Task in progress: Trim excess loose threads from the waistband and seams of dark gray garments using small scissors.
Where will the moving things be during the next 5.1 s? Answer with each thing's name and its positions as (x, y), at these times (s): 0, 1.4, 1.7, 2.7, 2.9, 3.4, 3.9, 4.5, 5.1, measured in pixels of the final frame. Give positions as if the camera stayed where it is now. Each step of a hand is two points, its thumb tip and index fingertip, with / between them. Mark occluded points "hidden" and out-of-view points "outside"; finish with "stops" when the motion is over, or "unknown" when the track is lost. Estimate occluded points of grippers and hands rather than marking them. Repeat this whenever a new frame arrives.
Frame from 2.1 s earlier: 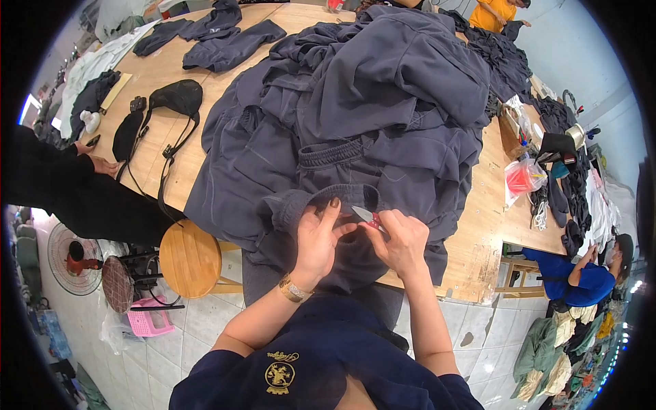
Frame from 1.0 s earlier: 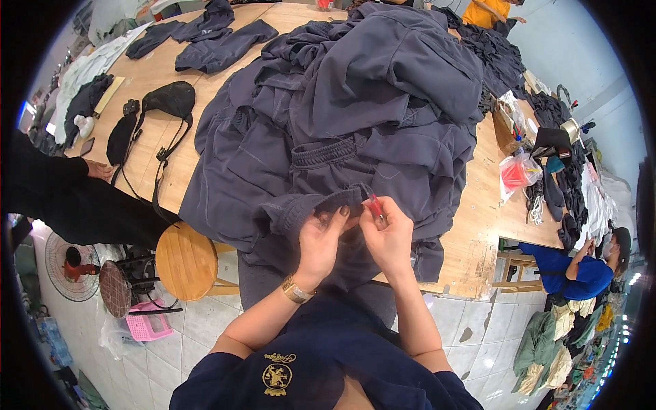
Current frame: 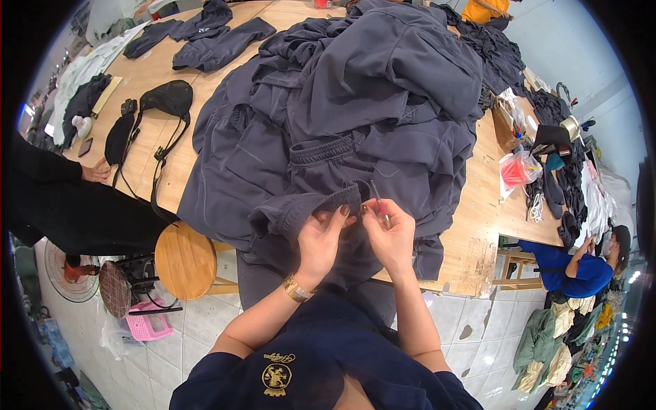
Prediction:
red-handled thread snips: (379, 204) (380, 202) (390, 210) (374, 216) (369, 217) (367, 217) (370, 215) (384, 188) (371, 215)
left hand: (344, 209)/(343, 202) (346, 213)/(344, 208) (330, 197)/(328, 194) (331, 201)/(332, 198) (332, 201)/(332, 197) (330, 201)/(335, 201) (330, 201)/(333, 197) (338, 208)/(336, 204) (330, 202)/(335, 197)
right hand: (365, 209)/(366, 207) (362, 211)/(363, 213) (372, 211)/(376, 211) (361, 224)/(377, 219) (363, 225)/(377, 219) (365, 225)/(378, 220) (363, 222)/(379, 216) (365, 201)/(364, 203) (360, 223)/(379, 221)

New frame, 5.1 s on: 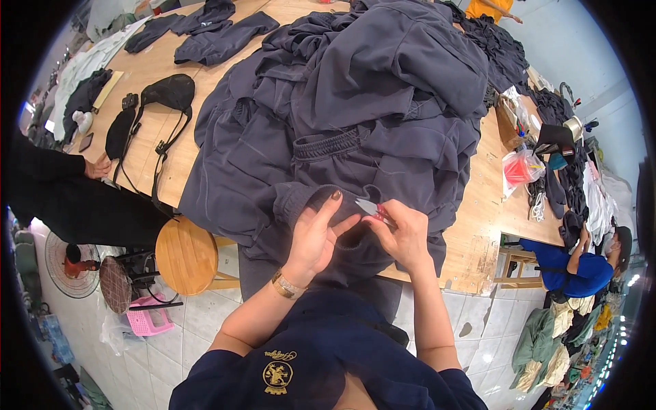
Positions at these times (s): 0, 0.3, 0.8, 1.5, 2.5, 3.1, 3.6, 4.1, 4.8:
red-handled thread snips: (375, 211) (371, 212) (376, 211) (378, 212) (383, 196) (391, 197) (368, 201) (378, 211) (385, 201)
right hand: (364, 219)/(383, 217) (362, 221)/(386, 219) (369, 221)/(390, 219) (372, 221)/(391, 219) (369, 204)/(374, 198) (373, 202)/(372, 199) (366, 207)/(368, 197) (367, 220)/(384, 217) (374, 207)/(390, 205)

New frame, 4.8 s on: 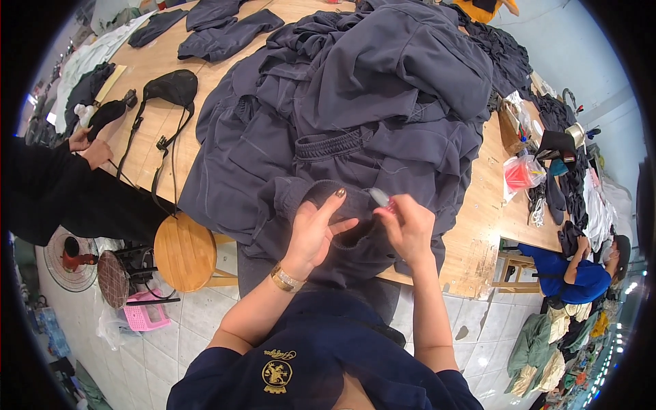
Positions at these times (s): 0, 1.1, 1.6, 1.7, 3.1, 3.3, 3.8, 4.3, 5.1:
red-handled thread snips: (386, 203) (417, 179) (409, 188) (411, 190) (382, 233) (398, 222) (408, 215) (362, 239) (382, 220)
dark gray shorts with elastic waistband: (325, 232) (352, 246) (343, 238) (343, 239) (316, 235) (310, 231) (316, 237) stops
left hand: (338, 194)/(342, 194) (349, 194)/(356, 202) (324, 167)/(339, 179) (322, 167)/(337, 178) (297, 191)/(320, 187) (294, 192)/(317, 183) (322, 207)/(342, 202) (331, 212)/(346, 205) (319, 199)/(347, 205)
right hand: (375, 209)/(392, 207) (394, 180)/(404, 191) (392, 190)/(401, 197) (392, 191)/(402, 199) (354, 226)/(375, 241) (365, 213)/(370, 225) (389, 202)/(387, 204) (355, 218)/(355, 214) (369, 224)/(382, 221)

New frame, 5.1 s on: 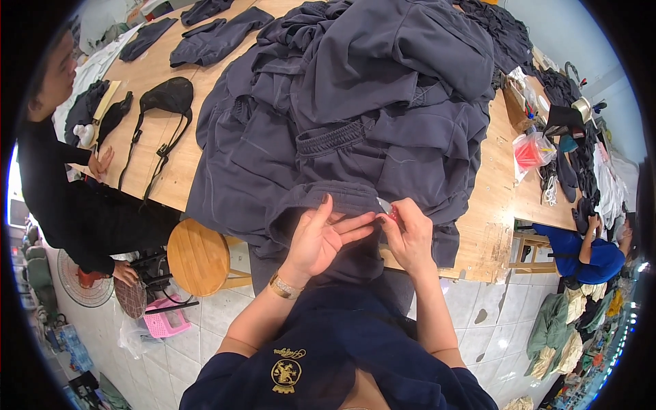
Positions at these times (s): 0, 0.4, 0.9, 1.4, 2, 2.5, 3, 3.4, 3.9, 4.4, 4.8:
red-handled thread snips: (391, 211) (403, 203) (367, 226) (418, 209) (376, 218) (374, 217) (374, 217) (375, 218) (368, 220) stops
left hand: (323, 196)/(353, 199) (318, 191)/(354, 193) (328, 206)/(351, 206) (330, 198)/(352, 198) (322, 199)/(357, 204) (324, 202)/(359, 207) (324, 201)/(359, 206) (324, 202)/(360, 208) stops
right hand: (377, 217)/(391, 212) (386, 210)/(396, 207) (372, 221)/(373, 205) (397, 214)/(402, 206) (366, 227)/(386, 222) (365, 227)/(383, 220) (365, 228)/(383, 219) (367, 229)/(382, 220) (361, 231)/(376, 219) stops

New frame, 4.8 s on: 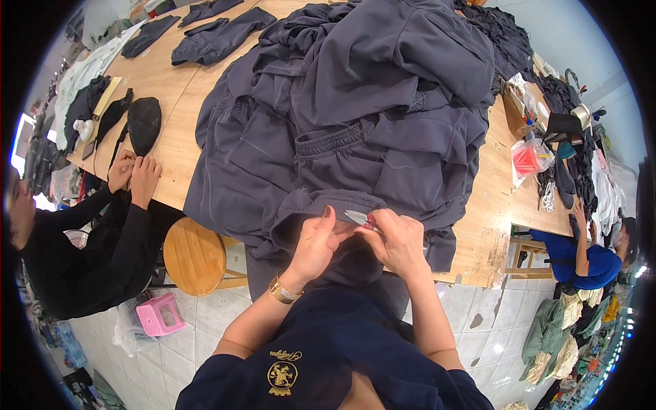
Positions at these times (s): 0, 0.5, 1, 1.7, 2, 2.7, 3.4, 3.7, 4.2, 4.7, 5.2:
red-handled thread snips: (364, 220) (376, 228) (390, 220) (363, 224) (372, 220) (364, 224) (372, 231) (370, 212) (408, 208) (376, 215) (398, 203)
left hand: (324, 207)/(358, 214) (322, 208)/(353, 218) (327, 204)/(355, 207) (329, 210)/(351, 216) (322, 203)/(348, 207) (318, 202)/(349, 204) (334, 205)/(351, 205) (352, 220)/(361, 212) (335, 204)/(360, 205) (334, 203)/(355, 202) (329, 198)/(354, 199)
right hand: (357, 231)/(374, 222) (358, 225)/(367, 212) (375, 225)/(382, 216) (354, 233)/(371, 227) (358, 229)/(377, 228) (353, 233)/(371, 228) (359, 224)/(362, 216) (367, 208)/(368, 196) (402, 208)/(393, 211) (365, 222)/(379, 220) (378, 209)/(387, 205)

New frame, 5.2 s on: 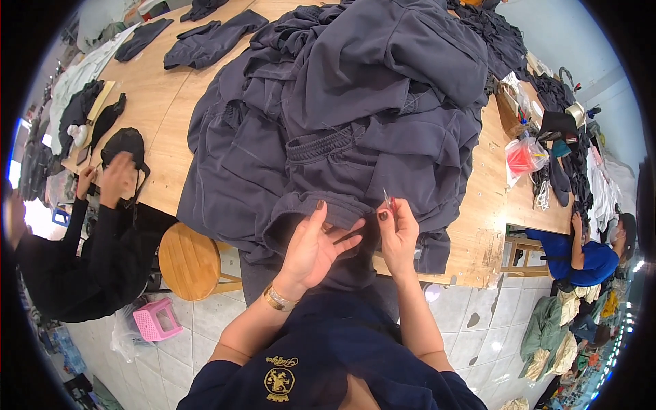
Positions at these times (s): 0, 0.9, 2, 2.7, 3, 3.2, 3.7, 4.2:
red-handled thread snips: (390, 206) (372, 221) (399, 189) (381, 200) (371, 201) (364, 199) (391, 201) (366, 205)
dark gray shorts with elastic waistband: (318, 242) (317, 244) (300, 241) (318, 235) (319, 236) (320, 235) stops
left hand: (319, 204)/(345, 204) (324, 204)/(343, 210) (315, 196)/(335, 190) (343, 210)/(349, 205) (348, 215)/(345, 207) (349, 214)/(347, 207) (328, 194)/(342, 201) (325, 194)/(342, 201)
right hand: (369, 213)/(378, 209) (359, 227)/(377, 222) (377, 193)/(372, 191) (367, 198)/(366, 191) (367, 206)/(370, 197) (367, 203)/(370, 194) (376, 198)/(376, 203) (356, 211)/(372, 210)

